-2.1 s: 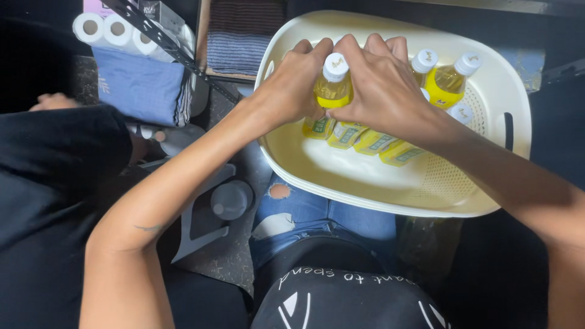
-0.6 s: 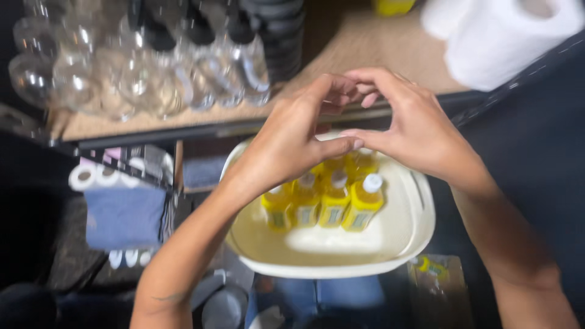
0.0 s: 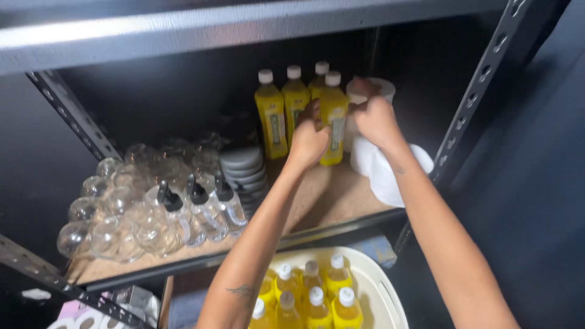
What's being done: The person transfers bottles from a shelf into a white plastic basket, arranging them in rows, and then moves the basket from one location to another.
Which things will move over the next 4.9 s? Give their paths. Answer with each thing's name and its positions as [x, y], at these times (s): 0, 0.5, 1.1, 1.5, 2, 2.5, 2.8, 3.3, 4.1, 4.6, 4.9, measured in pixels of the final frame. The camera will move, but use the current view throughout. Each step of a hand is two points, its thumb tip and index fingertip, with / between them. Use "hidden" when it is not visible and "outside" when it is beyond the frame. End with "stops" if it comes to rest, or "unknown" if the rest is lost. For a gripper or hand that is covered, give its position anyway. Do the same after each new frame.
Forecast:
yellow drink bottle with white cap: [333, 121] [331, 126] [324, 148] [323, 218] [333, 309] outside stops
yellow drink bottle with white cap: [319, 80] [319, 80] [319, 80] hidden hidden hidden hidden hidden [318, 109] [321, 112] [323, 117]
left hand: [331, 124]/[319, 99] [329, 123]/[321, 92] [331, 149]/[311, 117] [343, 202]/[310, 194] [345, 326]/[340, 278] outside/[349, 319] outside/[350, 322] outside/[344, 299] [324, 104]/[311, 84] [317, 91]/[311, 64] [320, 95]/[325, 70]
right hand: [349, 102]/[355, 79] [338, 111]/[339, 90] [327, 150]/[329, 118] [348, 195]/[346, 184] outside/[349, 294] outside/[347, 314] outside/[353, 319] [359, 322]/[353, 305] [330, 93]/[329, 83] [323, 76]/[328, 58] [316, 83]/[317, 70]

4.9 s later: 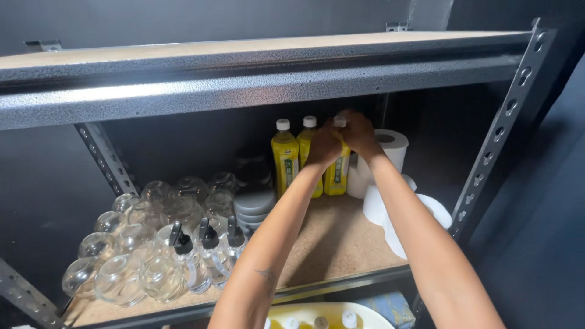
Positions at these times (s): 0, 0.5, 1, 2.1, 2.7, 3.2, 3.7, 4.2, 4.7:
yellow drink bottle with white cap: [337, 160] [336, 182] [314, 327] outside outside stops
yellow drink bottle with white cap: [308, 144] [308, 144] [308, 144] [308, 144] [308, 144] [308, 144] [312, 153] [315, 159] [339, 189]
left hand: [335, 139]/[340, 116] [347, 169]/[340, 131] [339, 314]/[327, 263] outside outside [330, 199]/[313, 179] [322, 175]/[299, 161] [317, 184]/[296, 156] [336, 194]/[325, 180]
right hand: [332, 127]/[332, 116] [342, 146]/[342, 132] [337, 237]/[368, 251] outside outside [335, 183]/[334, 173] [317, 169]/[323, 142] [310, 171]/[318, 150] [339, 193]/[346, 169]

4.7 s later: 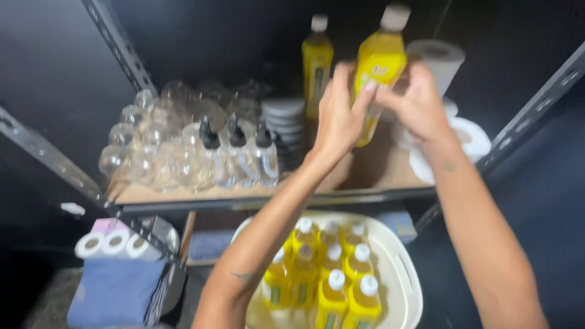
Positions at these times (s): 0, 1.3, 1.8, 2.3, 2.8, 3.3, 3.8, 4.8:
yellow drink bottle with white cap: [378, 75] [304, 293] [304, 292] [303, 297] stops
yellow drink bottle with white cap: [317, 66] [317, 66] [317, 66] [317, 66] [317, 66] [322, 70] [322, 72] [350, 183]
left hand: [371, 85]/[360, 72] [295, 312]/[298, 269] [297, 311]/[295, 279] [313, 249]/[316, 224] [342, 80]/[336, 62] [317, 48]/[305, 40] [325, 58]/[309, 35] [360, 151]/[331, 136]
right hand: [371, 90]/[383, 64] [306, 307]/[308, 272] [310, 306]/[313, 274] [320, 251]/[319, 213] [344, 74]/[350, 64] [314, 72]/[330, 41] [310, 75]/[321, 49] [356, 168]/[356, 119]

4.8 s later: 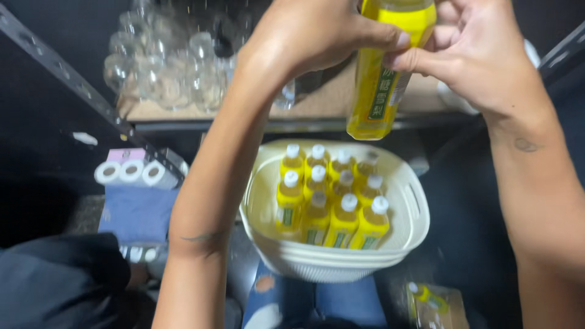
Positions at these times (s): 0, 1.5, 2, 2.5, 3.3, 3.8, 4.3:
yellow drink bottle with white cap: [371, 225] [371, 225] [371, 225] [371, 225] [371, 225] [382, 240] [429, 254]
yellow drink bottle with white cap: [343, 222] [343, 222] [343, 222] [343, 222] [343, 222] [354, 247] [385, 256]
yellow drink bottle with white cap: [315, 219] [315, 219] [315, 219] [315, 219] [315, 219] [319, 231] [340, 243]
yellow drink bottle with white cap: [388, 62] [290, 213] [289, 216] [286, 219] [286, 219] [288, 243] [294, 256]
white perforated plastic basket: [335, 203] [335, 203] [335, 203] [335, 203] [333, 201] [340, 224] [365, 224]
left hand: [395, 41]/[363, 25] [290, 231]/[292, 193] [286, 233]/[288, 200] [260, 183]/[260, 169] [246, 181]/[253, 186] [247, 199]/[246, 213] [243, 197]/[244, 200]
right hand: [388, 64]/outside [290, 229]/[297, 200] [294, 230]/[302, 205] [335, 195]/[333, 178] [409, 195]/[413, 212] [424, 204]/[416, 232] [478, 196]/[486, 229]

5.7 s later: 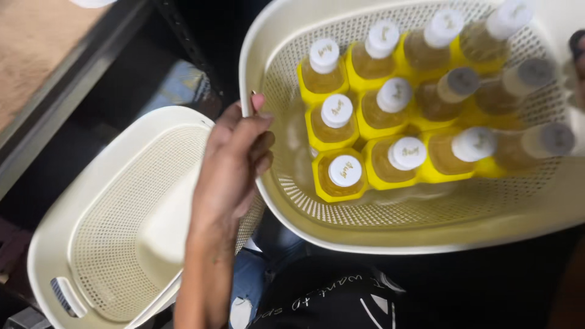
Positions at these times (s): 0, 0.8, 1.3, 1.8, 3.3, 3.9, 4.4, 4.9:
yellow drink bottle with white cap: [333, 122] [330, 158] [317, 175] [312, 184] hidden hidden hidden hidden
yellow drink bottle with white cap: [516, 151] [378, 186] [355, 198] [345, 208] hidden hidden hidden hidden
yellow drink bottle with white cap: [457, 152] [361, 181] [341, 194] [332, 204] hidden hidden hidden hidden
yellow drink bottle with white cap: [395, 162] [345, 172] [327, 185] [321, 195] hidden hidden hidden hidden
yellow drink bottle with white cap: [340, 175] [321, 177] [307, 190] [303, 198] hidden hidden hidden hidden
white perforated plastic basket: [425, 114] [359, 168] [341, 186] [332, 195] [324, 179] [332, 184] stops
stack of white plastic baskets: [133, 224] [133, 224] [133, 224] [133, 224] [133, 224] [133, 224] [220, 170] [241, 169]
left hand: [268, 118]/[263, 103] [314, 147]/[312, 143] [308, 164]/[305, 163] [304, 175]/[295, 171] [319, 164]/[311, 151] [283, 204]/[293, 175] [41, 291]/[9, 279] [84, 307]/[44, 288]
right hand: [574, 44]/[576, 62] [408, 182]/[406, 189] [381, 197]/[381, 202] [365, 212]/[366, 215] [351, 191]/[354, 201] [278, 127]/[271, 121] [229, 141]/[218, 122] [223, 153]/[207, 123]

